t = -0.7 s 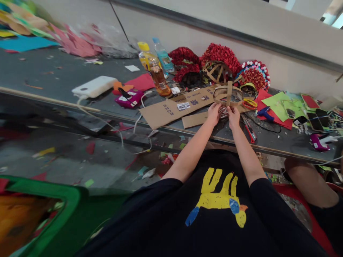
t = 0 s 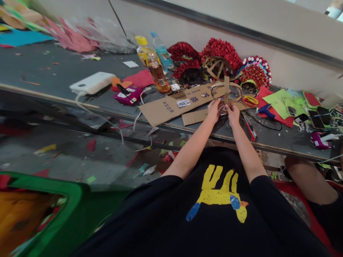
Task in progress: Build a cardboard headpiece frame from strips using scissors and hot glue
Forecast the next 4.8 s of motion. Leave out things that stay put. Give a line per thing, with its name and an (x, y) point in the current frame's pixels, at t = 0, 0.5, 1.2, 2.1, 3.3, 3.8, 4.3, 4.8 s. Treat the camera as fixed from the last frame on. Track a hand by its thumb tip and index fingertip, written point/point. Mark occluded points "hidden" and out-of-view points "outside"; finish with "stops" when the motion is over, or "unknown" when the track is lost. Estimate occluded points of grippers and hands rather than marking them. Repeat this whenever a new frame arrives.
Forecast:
left hand: (221, 97)/(220, 101) (220, 97)/(219, 100) (229, 103)/(223, 95) stops

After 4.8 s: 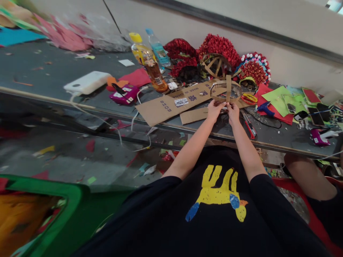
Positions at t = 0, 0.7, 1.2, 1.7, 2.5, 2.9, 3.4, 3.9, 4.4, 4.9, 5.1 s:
cardboard strip headpiece frame: (226, 91) (220, 92) (219, 91) (216, 89) (217, 87) (218, 89) (220, 85) (219, 89) (222, 88) stops
blue hot glue gun: (265, 109) (265, 109) (265, 109) (265, 109) (265, 109) (265, 109) (265, 106) (262, 109) (242, 120) stops
right hand: (226, 101)/(227, 104) (220, 103)/(221, 105) (219, 104)/(221, 106) (220, 102)/(219, 104) (205, 106)/(211, 94) (247, 104)/(250, 100) (267, 112)/(273, 108) (254, 115)/(255, 115) (239, 129)/(240, 123) (242, 127)/(240, 125) (242, 127)/(240, 125)

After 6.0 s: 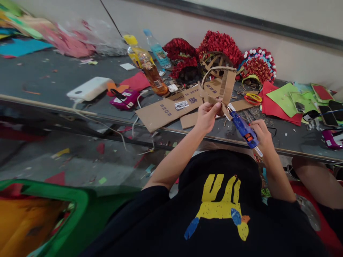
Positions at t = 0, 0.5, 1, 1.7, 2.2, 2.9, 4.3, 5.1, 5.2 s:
cardboard strip headpiece frame: (219, 87) (217, 88) (219, 91) (223, 96) (225, 98) (225, 100) hidden (237, 108) (237, 109)
blue hot glue gun: (244, 128) (274, 103) (270, 108) (277, 110) stops
left hand: (219, 104)/(221, 103) (219, 102)/(218, 103) (221, 102)/(220, 106) (225, 108)/(225, 108) (226, 110)/(227, 109) (231, 115)/(228, 112) unknown
right hand: (246, 133)/(245, 132) (269, 111)/(276, 103) (263, 108)/(269, 103) (234, 116)/(238, 108) (235, 116)/(238, 118) (234, 118)/(237, 121) (252, 105)/(256, 99) (242, 103)/(241, 93) (242, 103)/(239, 93)

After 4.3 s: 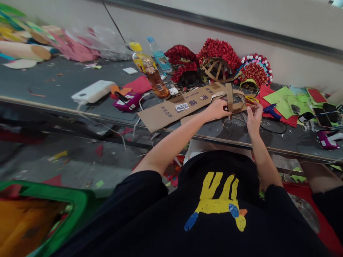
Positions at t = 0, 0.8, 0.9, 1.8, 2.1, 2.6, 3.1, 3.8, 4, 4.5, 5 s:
right hand: (249, 107)/(253, 101) (240, 105)/(239, 96) (240, 104)/(236, 95) (238, 103)/(233, 99) (237, 103)/(232, 99) (238, 103)/(233, 100) (238, 105)/(234, 102) (245, 127)/(250, 123) (233, 135)/(239, 127) (234, 133)/(233, 130) (236, 118)/(237, 117)

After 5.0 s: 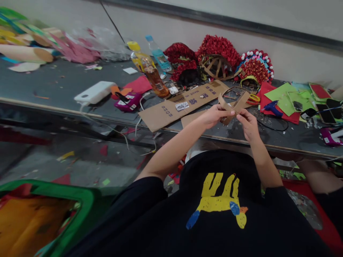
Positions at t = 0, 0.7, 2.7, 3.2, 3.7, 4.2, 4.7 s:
cardboard strip headpiece frame: (234, 104) (233, 98) (229, 100) (231, 110) (234, 123) (244, 128) (236, 124)
left hand: (237, 114)/(234, 113) (237, 103)/(237, 104) (222, 99)/(219, 99) (223, 103)/(221, 102) (227, 108)/(228, 102) (237, 117)/(237, 112) (233, 109)/(234, 104)
right hand: (236, 116)/(237, 115) (240, 104)/(241, 104) (255, 103)/(247, 99) (243, 107)/(244, 106) (247, 118)/(248, 115) (257, 120)/(258, 116) (250, 121)/(252, 119)

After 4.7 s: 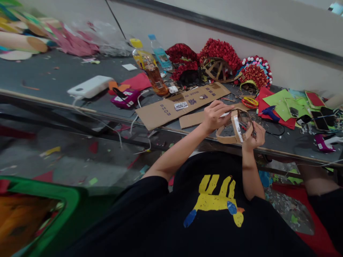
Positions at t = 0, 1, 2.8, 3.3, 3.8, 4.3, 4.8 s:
cardboard strip headpiece frame: (234, 126) (233, 126) hidden (226, 98) (224, 98) stops
left hand: (232, 112)/(234, 107) (229, 113)/(230, 108) (213, 103)/(214, 104) (227, 110)/(224, 109) stops

